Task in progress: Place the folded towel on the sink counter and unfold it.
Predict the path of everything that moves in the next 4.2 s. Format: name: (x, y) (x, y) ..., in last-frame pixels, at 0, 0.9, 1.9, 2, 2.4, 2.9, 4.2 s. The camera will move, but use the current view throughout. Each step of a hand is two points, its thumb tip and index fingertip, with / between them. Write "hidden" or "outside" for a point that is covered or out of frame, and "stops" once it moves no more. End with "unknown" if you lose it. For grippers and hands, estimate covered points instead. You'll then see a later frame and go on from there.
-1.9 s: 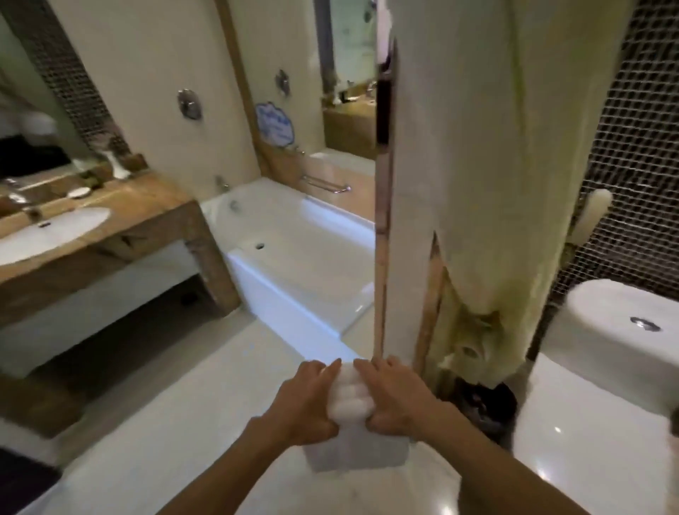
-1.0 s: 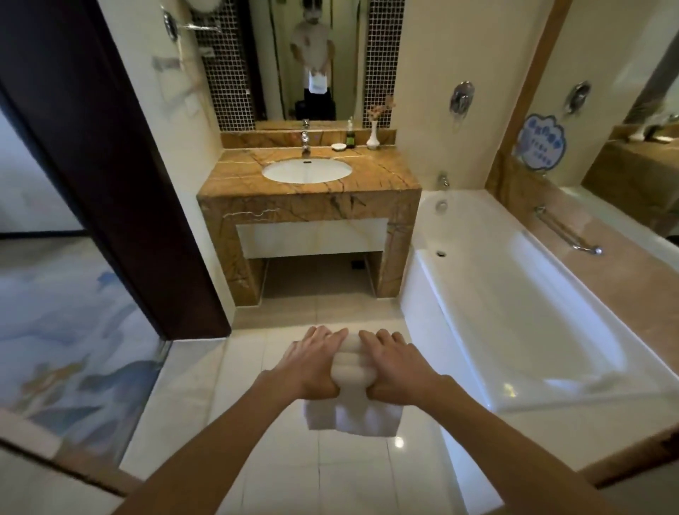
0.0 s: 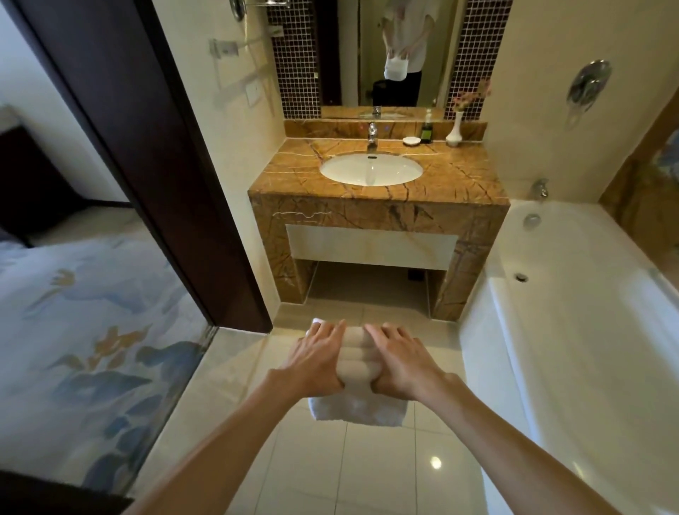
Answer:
white hand towel: (358, 358) (365, 266) (395, 197) (398, 191) (422, 177) (434, 154) (450, 124)
white hand towel: (358, 407) (363, 300) (391, 222) (394, 214) (417, 198) (431, 174) (448, 139)
left hand: (350, 379)/(347, 317) (357, 278)/(364, 237) (387, 207)/(393, 177) (390, 200)/(397, 169) (413, 182)/(421, 158) (427, 161)/(431, 139) (444, 131)/(449, 112)
right hand: (367, 381)/(363, 324) (373, 283)/(373, 245) (399, 209)/(401, 182) (401, 202)/(405, 176) (423, 186)/(427, 163) (439, 163)/(438, 141) (454, 131)/(456, 112)

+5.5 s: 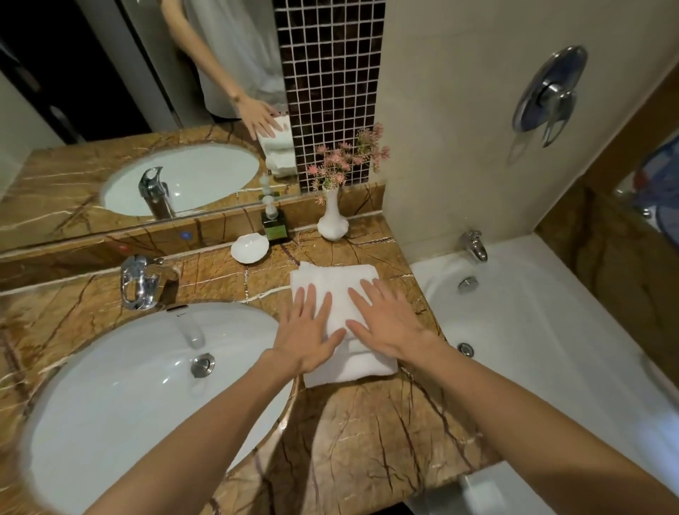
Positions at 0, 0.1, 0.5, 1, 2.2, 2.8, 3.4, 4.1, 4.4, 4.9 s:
white hand towel: (338, 310) (341, 312) (340, 309) (340, 317) (350, 365) (352, 358) (349, 351) (350, 346) (352, 347) (367, 395)
left hand: (342, 326)/(327, 290) (343, 329)/(329, 294) (320, 281)/(312, 262) (305, 304)/(303, 295) (337, 448)/(328, 405) (329, 343)/(323, 313) (319, 285)/(302, 268) (301, 269)/(314, 265) (300, 264)/(309, 266) (307, 307)/(320, 285)
right hand: (348, 319)/(351, 286) (347, 324)/(351, 293) (346, 282)/(348, 266) (363, 291)/(359, 283) (388, 430)/(382, 416) (380, 340)/(377, 325) (361, 289)/(360, 269) (355, 281)/(357, 276) (355, 273)/(364, 277) (379, 300)/(383, 301)

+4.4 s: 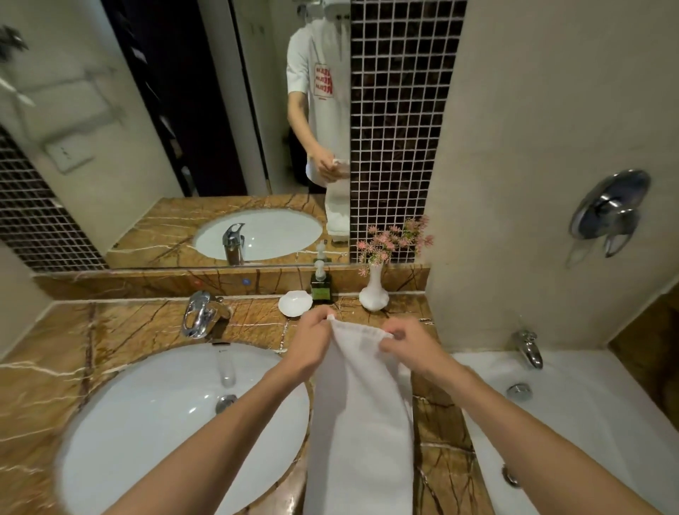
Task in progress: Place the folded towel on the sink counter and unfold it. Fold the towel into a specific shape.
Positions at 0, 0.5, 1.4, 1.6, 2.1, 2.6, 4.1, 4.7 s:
white hand towel: (361, 419) (359, 471) (370, 482) (370, 485) (376, 472) (276, 444) outside outside
left hand: (329, 325)/(335, 329) (320, 365)/(335, 347) (321, 346)/(313, 372) (314, 342)/(307, 365) (315, 341)/(311, 347) (175, 361)/(183, 362) outside outside
right hand: (378, 346)/(387, 351) (386, 374)/(391, 377) (417, 350)/(421, 349) (410, 351)/(423, 358) (425, 347)/(426, 351) (317, 317)/(307, 323) outside outside

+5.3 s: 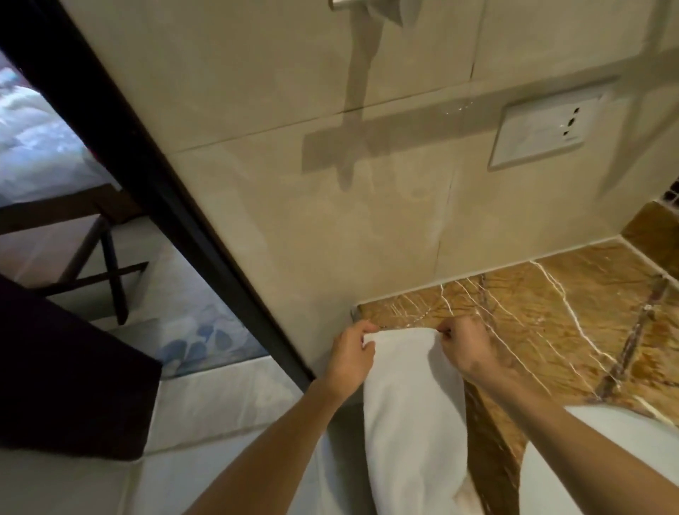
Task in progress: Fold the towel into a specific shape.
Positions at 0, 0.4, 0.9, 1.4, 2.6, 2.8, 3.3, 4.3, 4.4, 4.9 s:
white hand towel: (416, 435) (412, 433) (413, 453) (415, 475) outside outside outside outside outside outside
left hand: (370, 344)/(376, 332) (384, 368)/(379, 346) (405, 387)/(399, 360) (405, 439)/(408, 400) outside/(475, 483) outside/(476, 480) outside outside outside outside
right hand: (451, 333)/(436, 336) (431, 342)/(426, 345) (411, 369)/(415, 336) (434, 442)/(437, 429) outside outside outside outside outside outside

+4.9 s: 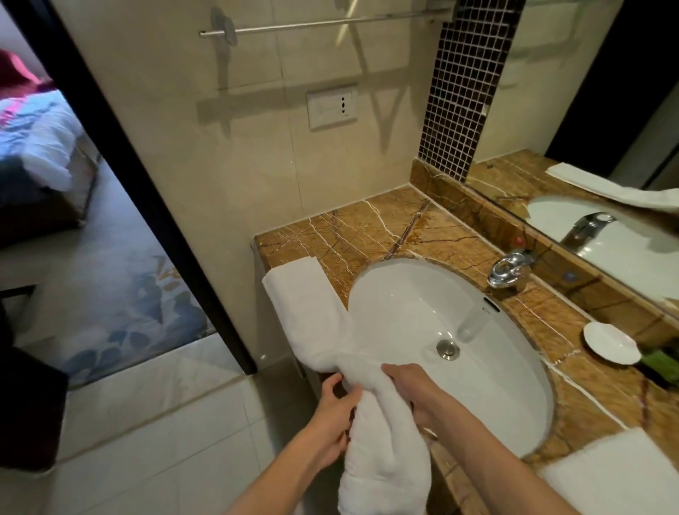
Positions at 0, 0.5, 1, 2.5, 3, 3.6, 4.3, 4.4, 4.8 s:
white hand towel: (352, 366) (356, 374) (366, 396) (369, 398) (369, 398) (366, 402) (372, 407) (373, 404) (367, 402)
left hand: (365, 384)/(346, 372) (349, 403)/(342, 385) (384, 439)/(360, 400) (373, 413)/(343, 380) (371, 430)/(339, 381) (385, 469)/(353, 421) (428, 501)/(408, 436) stops
right hand: (381, 370)/(378, 380) (384, 393)/(391, 365) (420, 441)/(419, 419) (445, 473)/(454, 455) (451, 455)/(441, 417) (469, 475)/(463, 437) (478, 491)/(470, 470) (454, 496)/(454, 461) (426, 512)/(437, 456)

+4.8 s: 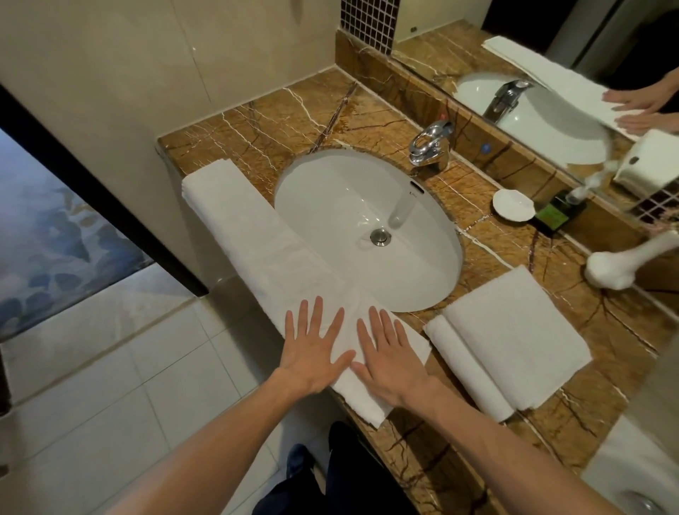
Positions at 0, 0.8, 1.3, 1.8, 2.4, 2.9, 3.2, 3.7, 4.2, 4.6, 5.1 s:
white hand towel: (297, 285) (284, 267) stops
white hand towel: (509, 342) (524, 335) (535, 326) (515, 346) (460, 379) (459, 375) (472, 372) (500, 360) (519, 353) (493, 365) (462, 406)
left hand: (353, 347)/(338, 305) (503, 287)/(491, 293) (520, 284)/(524, 292) (507, 267)/(499, 290) (395, 358)/(397, 339) (441, 327)/(456, 309) (485, 309)/(493, 301) (541, 292)/(527, 278) (556, 272)/(554, 286) (527, 260)/(533, 266) (507, 288)/(508, 278)
right hand: (351, 358)/(361, 317) (564, 319)/(569, 306) (585, 340)/(587, 332) (517, 389)/(531, 383) (413, 457)/(429, 430) (459, 405)/(489, 388) (509, 376)/(532, 364) (535, 360)/(547, 345) (571, 333)/(598, 340) (597, 331)/(571, 329) (636, 376)/(590, 359)

